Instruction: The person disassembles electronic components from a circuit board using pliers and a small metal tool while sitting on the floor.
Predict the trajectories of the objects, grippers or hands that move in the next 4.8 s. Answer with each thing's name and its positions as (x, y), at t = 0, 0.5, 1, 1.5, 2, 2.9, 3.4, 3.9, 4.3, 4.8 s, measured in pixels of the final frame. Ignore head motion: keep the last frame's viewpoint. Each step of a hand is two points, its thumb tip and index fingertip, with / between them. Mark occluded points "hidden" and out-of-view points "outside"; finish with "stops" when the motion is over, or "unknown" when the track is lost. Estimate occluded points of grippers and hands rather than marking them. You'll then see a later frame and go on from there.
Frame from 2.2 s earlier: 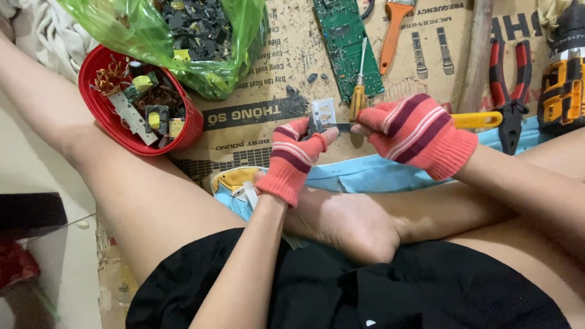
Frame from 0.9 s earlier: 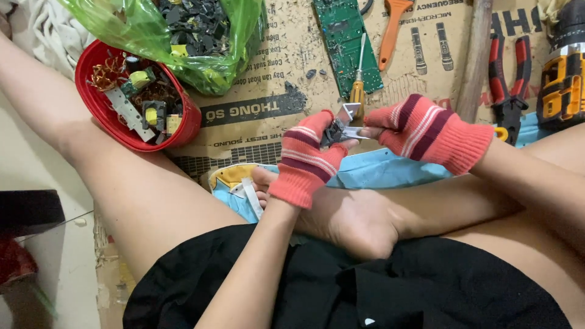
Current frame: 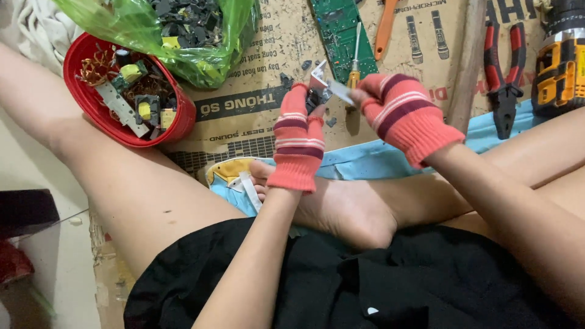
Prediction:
metal bracket with black plastic component: (317, 86) (315, 85) (309, 86) (319, 82) (314, 86) (311, 85) (309, 87) (305, 87) (296, 87) (308, 91)
yellow-handled knife: (344, 93) (339, 89) (326, 103) (341, 89) (335, 95) (327, 95) (326, 97) (323, 96) (317, 89) (346, 90)
left hand: (322, 104)/(307, 83) (321, 103)/(306, 84) (317, 98)/(299, 84) (322, 97)/(302, 83) (316, 113)/(303, 85) (320, 105)/(302, 79) (317, 107)/(301, 82) (307, 107)/(292, 85) (305, 102)/(286, 85) (324, 111)/(309, 90)
right hand: (356, 94)/(355, 102) (356, 86)/(355, 102) (336, 101)/(336, 118) (352, 86)/(353, 103) (344, 95)/(344, 110) (338, 93)/(334, 105) (335, 96)/(333, 109) (336, 99)/(337, 114) (328, 96)/(325, 107) (364, 87)/(363, 98)

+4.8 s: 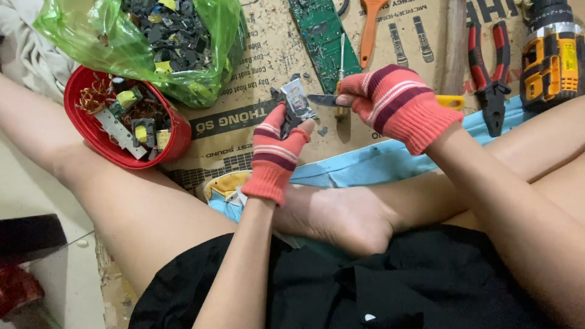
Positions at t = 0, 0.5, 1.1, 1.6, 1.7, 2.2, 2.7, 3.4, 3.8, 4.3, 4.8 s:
metal bracket with black plastic component: (295, 103) (298, 109) (298, 114) (299, 114) (301, 114) (305, 121) (310, 115) (307, 109) (307, 108) (318, 119) (323, 127)
yellow-handled knife: (331, 101) (321, 115) (318, 122) (322, 120) (320, 109) (323, 128) (333, 128) (331, 111) (333, 115) (453, 83) (445, 79)
left hand: (312, 121)/(297, 102) (316, 124)/(302, 109) (316, 130)/(297, 115) (318, 129)/(301, 116) (321, 131)/(303, 116) (319, 135)/(304, 122) (326, 130)/(313, 122) (327, 133)/(316, 116) (317, 127)/(313, 121) (319, 136)/(318, 128) (323, 146)/(312, 128)
right hand: (348, 96)/(348, 107) (342, 113)/(343, 116) (337, 120)/(340, 132) (339, 124)/(340, 127) (342, 114)/(343, 111) (347, 129)/(349, 132) (345, 119)/(359, 137) (344, 103)/(347, 120) (351, 116)/(357, 112) (363, 124)/(357, 119) (354, 139)/(363, 122)

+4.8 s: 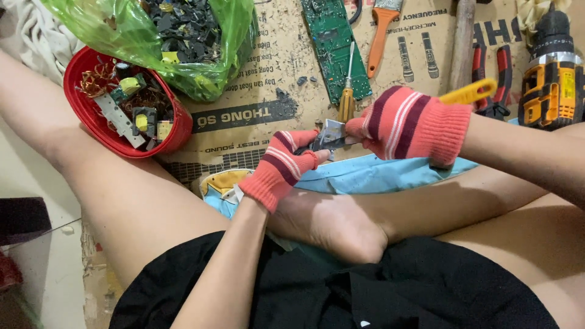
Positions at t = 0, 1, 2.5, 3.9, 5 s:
metal bracket with black plastic component: (329, 135) (321, 128) (324, 122) (298, 113) (304, 138)
yellow-handled knife: (452, 98) (449, 90) (352, 70) stops
small screwdriver with amber handle: (347, 88) (347, 88) (347, 88) (347, 88) (328, 118)
left hand: (329, 153)/(318, 135) (321, 145)/(321, 138) (307, 147)/(313, 136) (302, 113)/(308, 115) (300, 132)/(293, 129)
right hand: (359, 149)/(369, 133) (368, 125)/(370, 123) (337, 133)/(338, 144) (373, 105)/(373, 95) (342, 119)/(331, 119)

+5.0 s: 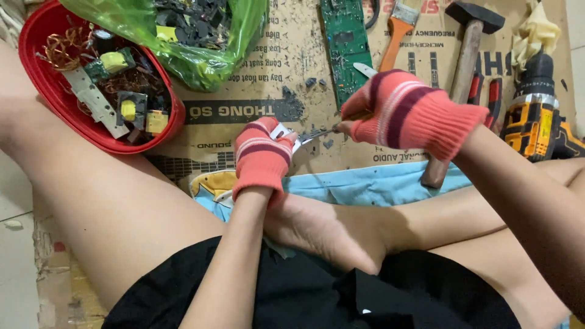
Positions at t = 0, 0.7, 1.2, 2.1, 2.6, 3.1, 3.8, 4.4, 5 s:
metal bracket with black plastic component: (291, 138) (291, 133) (295, 137) (302, 131) (288, 119) (303, 127) (298, 124) stops
small screwdriver with amber handle: (336, 128) (318, 142) (327, 112) (312, 23) (334, 76) (332, 142) (319, 139) (320, 139) (330, 132)
left hand: (290, 131)/(279, 126) (287, 129)/(275, 124) (297, 133)/(291, 116) (297, 138)/(294, 112) (283, 124)/(278, 108) (304, 128)/(297, 117) (311, 128)/(305, 118) stops
right hand: (353, 133)/(336, 128) (326, 164)/(326, 146) (315, 148)/(323, 113) (304, 41)/(309, 45) (341, 83)/(339, 98) (337, 152)/(338, 148) (326, 146)/(327, 144) (327, 147)/(330, 135) (340, 149)/(338, 134)

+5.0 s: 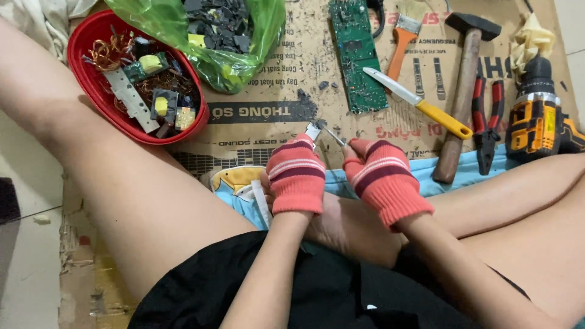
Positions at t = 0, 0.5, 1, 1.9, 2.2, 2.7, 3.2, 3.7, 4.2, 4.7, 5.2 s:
metal bracket with black plastic component: (313, 133) (311, 131) (316, 136) (343, 108) (349, 116) (337, 131) (335, 131) (331, 127) (336, 126) (327, 116) (348, 122)
yellow-handled knife: (419, 103) (419, 103) (419, 103) (436, 98) (454, 140) (417, 165) (406, 168) (415, 160) (413, 131) (436, 122) (427, 146)
small screwdriver with amber handle: (342, 143) (335, 148) (340, 137) (391, 144) stops
left hand: (324, 138)/(319, 131) (324, 139)/(320, 132) (324, 141)/(321, 134) (327, 131)/(332, 105) (332, 132)/(337, 106) (310, 146)/(330, 116) (318, 144)/(326, 123) (315, 139)/(318, 133) (327, 137)/(324, 132) (317, 125)/(313, 121) (332, 138)/(345, 108)
right hand: (350, 159)/(348, 144) (339, 157)/(341, 153) (344, 146)/(351, 140) (429, 114)/(418, 94) (399, 139)/(377, 115) (382, 166)/(365, 135) (378, 170)/(363, 145) (378, 162)/(364, 144) (378, 137)/(364, 117) (396, 112)/(391, 132) (390, 122)/(387, 139)

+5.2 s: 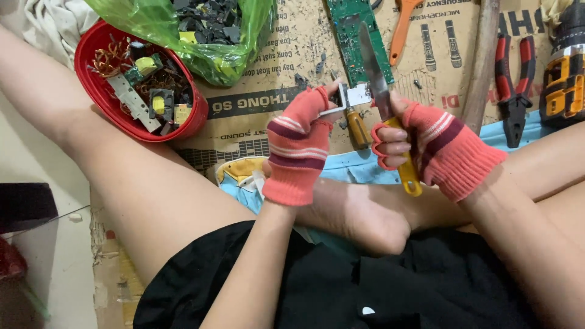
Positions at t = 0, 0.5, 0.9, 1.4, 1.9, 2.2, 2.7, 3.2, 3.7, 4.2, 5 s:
metal bracket with black plastic component: (346, 100) (356, 103) (353, 97) (350, 98) (339, 98) (319, 94) (318, 94) (321, 98) (312, 97) stops
yellow-handled knife: (387, 110) (377, 97) (389, 100) (381, 103) (377, 101) (377, 97) (361, 103) (376, 95) (351, 101) (354, 100) (362, 100)
left hand: (332, 119)/(339, 85) (343, 120)/(349, 87) (340, 129)/(343, 84) (336, 122)/(342, 85) (337, 105)/(326, 92) (308, 103)/(300, 88) (306, 109)/(302, 93) (309, 110)/(303, 96) (302, 109)/(301, 91) (300, 111)/(293, 95) (304, 111)/(298, 95)
right hand: (395, 93)/(394, 112) (382, 94)/(379, 103) (385, 88)/(378, 108) (387, 83)/(382, 104) (380, 91)/(369, 93) (385, 100)/(376, 115) (373, 117)/(354, 71) (379, 87)/(362, 94) (363, 116)/(342, 83) (367, 115)/(344, 86) (370, 107)/(349, 87)

